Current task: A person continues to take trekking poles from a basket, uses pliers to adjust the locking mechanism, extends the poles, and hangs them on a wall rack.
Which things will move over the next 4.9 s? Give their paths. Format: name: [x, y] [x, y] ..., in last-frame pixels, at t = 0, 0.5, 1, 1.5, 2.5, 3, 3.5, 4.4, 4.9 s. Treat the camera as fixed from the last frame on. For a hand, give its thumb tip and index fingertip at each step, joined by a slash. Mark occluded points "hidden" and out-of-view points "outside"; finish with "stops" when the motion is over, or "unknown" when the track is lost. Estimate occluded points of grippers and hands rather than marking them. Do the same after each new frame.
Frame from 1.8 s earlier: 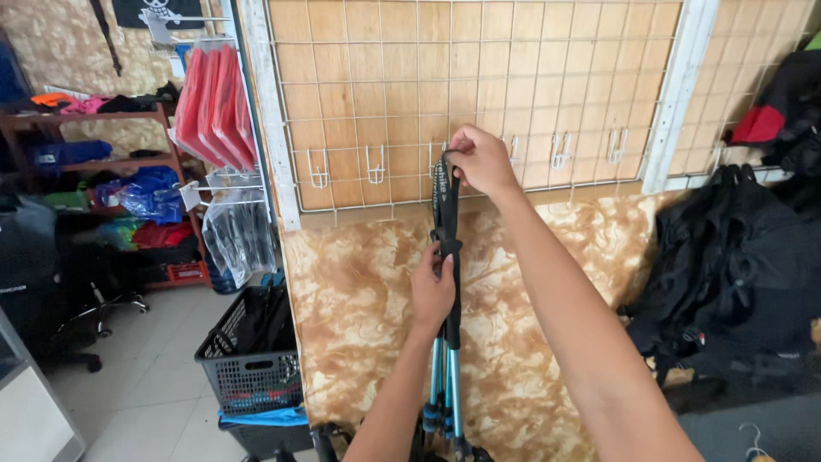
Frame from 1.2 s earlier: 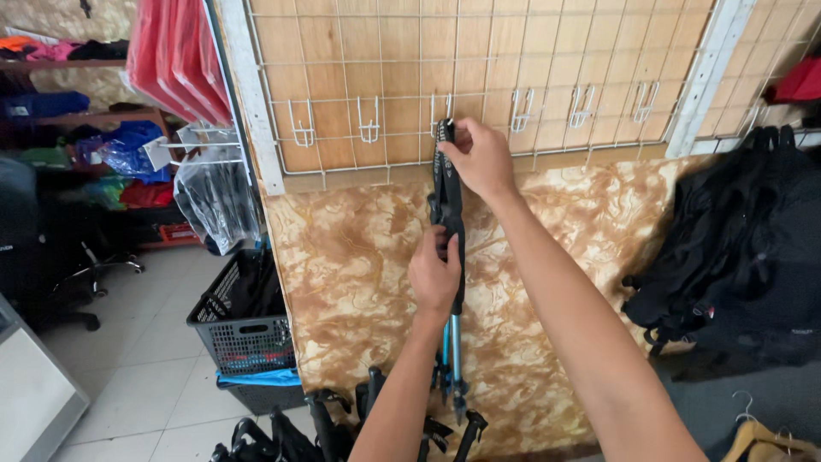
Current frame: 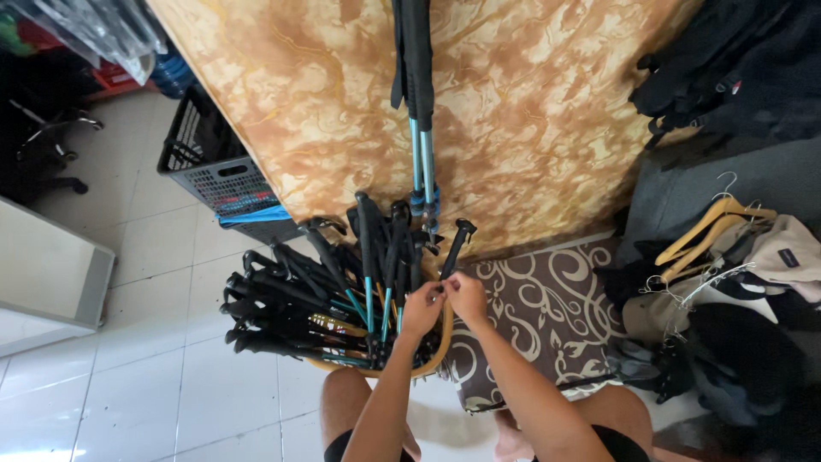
blue trekking pole with black grip: [440, 285] [445, 255] [440, 247] [404, 294] [472, 394] [561, 378] [549, 290] [558, 305] [541, 360]
left hand: [453, 293]/[453, 279] [462, 255]/[455, 237] [459, 256]/[453, 235] [417, 282]/[399, 279] [480, 295]/[471, 275] [524, 312]/[528, 323] [537, 268]/[532, 240] [535, 305]/[553, 292] [535, 277]/[542, 270]
right hand: [436, 280]/[441, 281] [439, 241]/[463, 233] [433, 236]/[442, 238] [389, 272]/[396, 250] [473, 247]/[481, 234] [522, 244]/[534, 227] [512, 311]/[522, 288] [533, 255]/[516, 246] [510, 271]/[524, 236]

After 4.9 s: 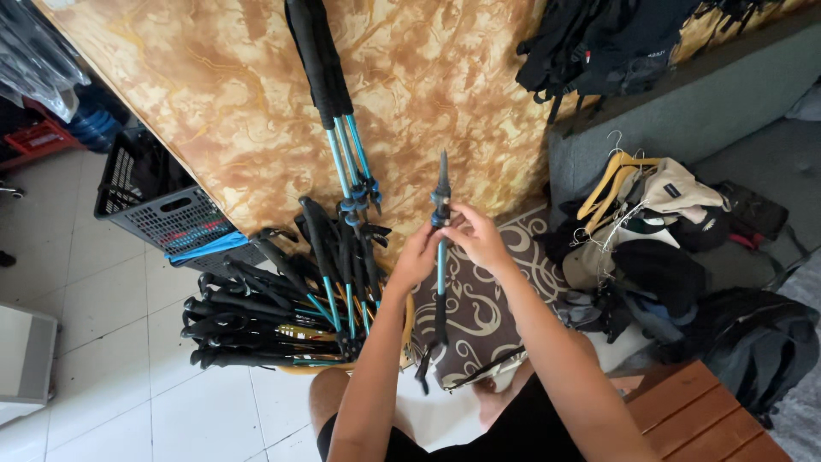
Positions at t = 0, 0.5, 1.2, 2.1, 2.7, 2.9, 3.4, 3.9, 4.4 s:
blue trekking pole with black grip: [441, 267] [435, 248] [438, 265] [435, 261] [442, 269] [450, 273] [457, 276] [456, 288] [458, 295]
left hand: [454, 231]/[460, 225] [449, 229]/[434, 195] [470, 233]/[465, 208] [456, 215]/[464, 224] [466, 224]/[464, 214] [477, 231]/[471, 225] [476, 231]/[473, 224] [474, 239]/[471, 231] [479, 257]/[476, 256]
right hand: [435, 231]/[441, 200] [431, 220]/[440, 201] [461, 208]/[449, 211] [469, 208]/[462, 191] [451, 222]/[457, 197] [456, 204]/[457, 196] [449, 189]/[463, 188] [442, 191]/[456, 186] [442, 194]/[457, 191]

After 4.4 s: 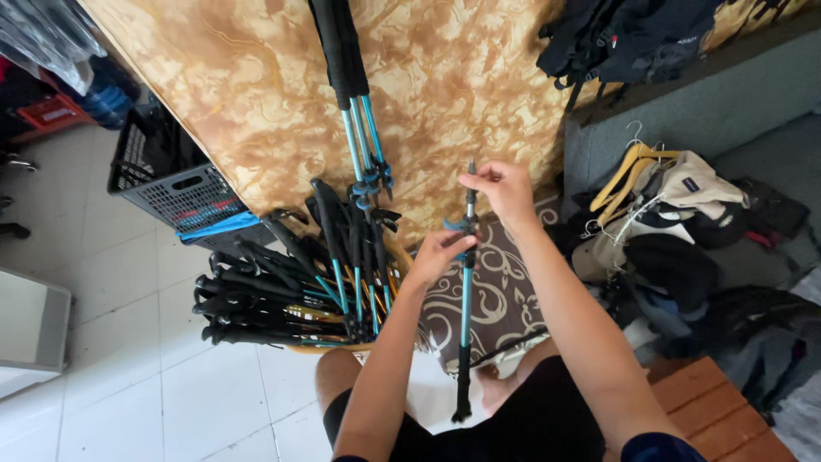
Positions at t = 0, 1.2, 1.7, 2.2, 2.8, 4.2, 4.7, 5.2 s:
blue trekking pole with black grip: [467, 282] [463, 263] [473, 256] [467, 261] [450, 232] [446, 276] [447, 277] [454, 276]
left hand: [490, 245]/[486, 244] [490, 263]/[475, 240] [499, 262]/[488, 237] [486, 227]/[463, 199] [475, 227]/[471, 232] [464, 228]/[462, 222] [470, 230]/[467, 231] [480, 233]/[477, 226]
right hand: [454, 179]/[470, 177] [469, 169]/[472, 153] [476, 170]/[474, 148] [437, 211]/[442, 194] [471, 176]/[464, 172] [460, 224]/[458, 219] [466, 227]/[470, 228] [471, 226]/[472, 231]

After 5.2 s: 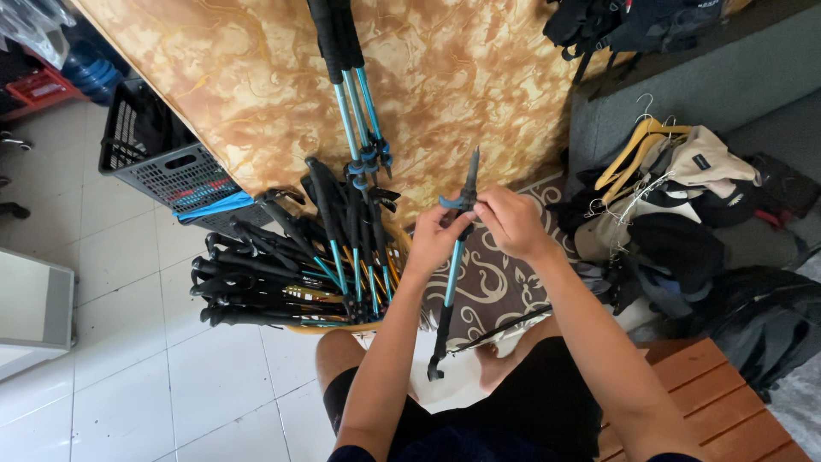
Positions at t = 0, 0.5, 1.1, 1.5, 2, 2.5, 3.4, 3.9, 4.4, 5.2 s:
blue trekking pole with black grip: [455, 261] [463, 259] [515, 258] [531, 253] [527, 257] [524, 258] [504, 254] [507, 254] [496, 257] [490, 250]
left hand: [482, 216]/[480, 209] [487, 214]/[487, 202] [551, 220]/[551, 216] [567, 219]/[561, 221] [555, 221]/[549, 225] [555, 219]/[552, 225] [537, 213]/[537, 209] [531, 218]/[531, 205] [526, 218]/[527, 195] [511, 209]/[520, 193]
right hand: [473, 208]/[474, 214] [483, 206]/[487, 210] [547, 214]/[549, 218] [563, 209]/[556, 222] [562, 206]/[552, 218] [564, 209]/[564, 213] [547, 192]/[539, 219] [500, 206]/[537, 204] [533, 216]/[538, 216] [517, 203]/[515, 200]

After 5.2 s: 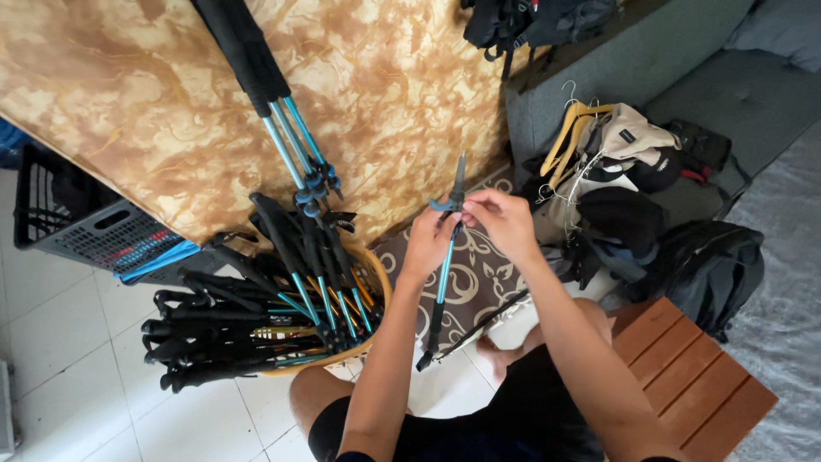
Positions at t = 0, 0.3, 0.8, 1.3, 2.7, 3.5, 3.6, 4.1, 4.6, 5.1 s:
left hand: [460, 217]/[466, 200] [461, 220]/[465, 204] [467, 221]/[470, 210] [467, 222]/[468, 218] [466, 232]/[465, 236] [461, 224]/[450, 203] [460, 224]/[449, 201] [463, 222]/[459, 195] [470, 217]/[470, 199] [469, 221]/[458, 192]
right hand: [465, 210]/[462, 207] [468, 213]/[464, 218] [467, 218]/[466, 218] [470, 214]/[467, 209] [447, 209]/[459, 193] [451, 225]/[454, 206] [452, 223]/[455, 203] [451, 207]/[464, 172] [455, 193]/[457, 174] [461, 200]/[473, 170]

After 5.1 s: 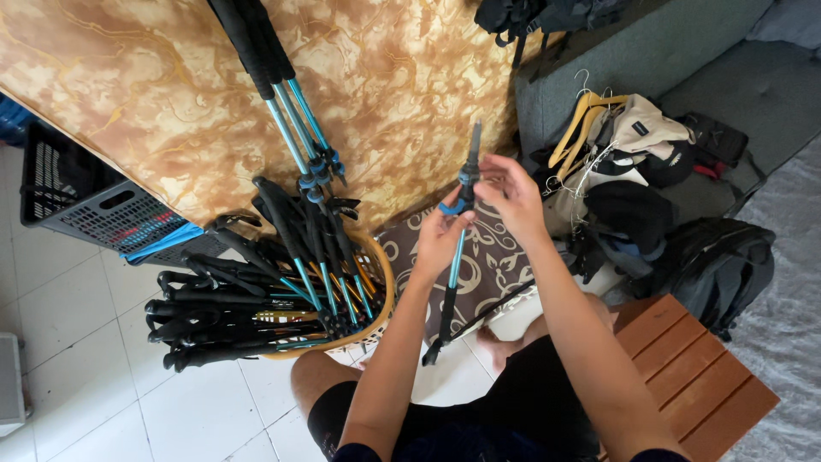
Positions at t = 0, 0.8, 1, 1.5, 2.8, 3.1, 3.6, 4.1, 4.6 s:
blue trekking pole with black grip: [457, 253] [455, 252] [455, 253] [457, 257] [461, 248] [458, 211] [458, 198] [458, 182] [440, 189]
left hand: [477, 212]/[467, 182] [478, 214]/[471, 189] [481, 215]/[474, 190] [479, 222]/[450, 191] [474, 215]/[445, 187] [470, 222]/[446, 207] [461, 216]/[468, 206] [474, 266]/[468, 228] [441, 192]/[436, 170]
right hand: [470, 190]/[483, 158] [478, 205]/[477, 209] [480, 203]/[476, 212] [445, 218]/[484, 179] [445, 199]/[470, 172] [441, 206]/[465, 198] [466, 246]/[452, 234] [458, 197]/[468, 184] [435, 225]/[430, 203]

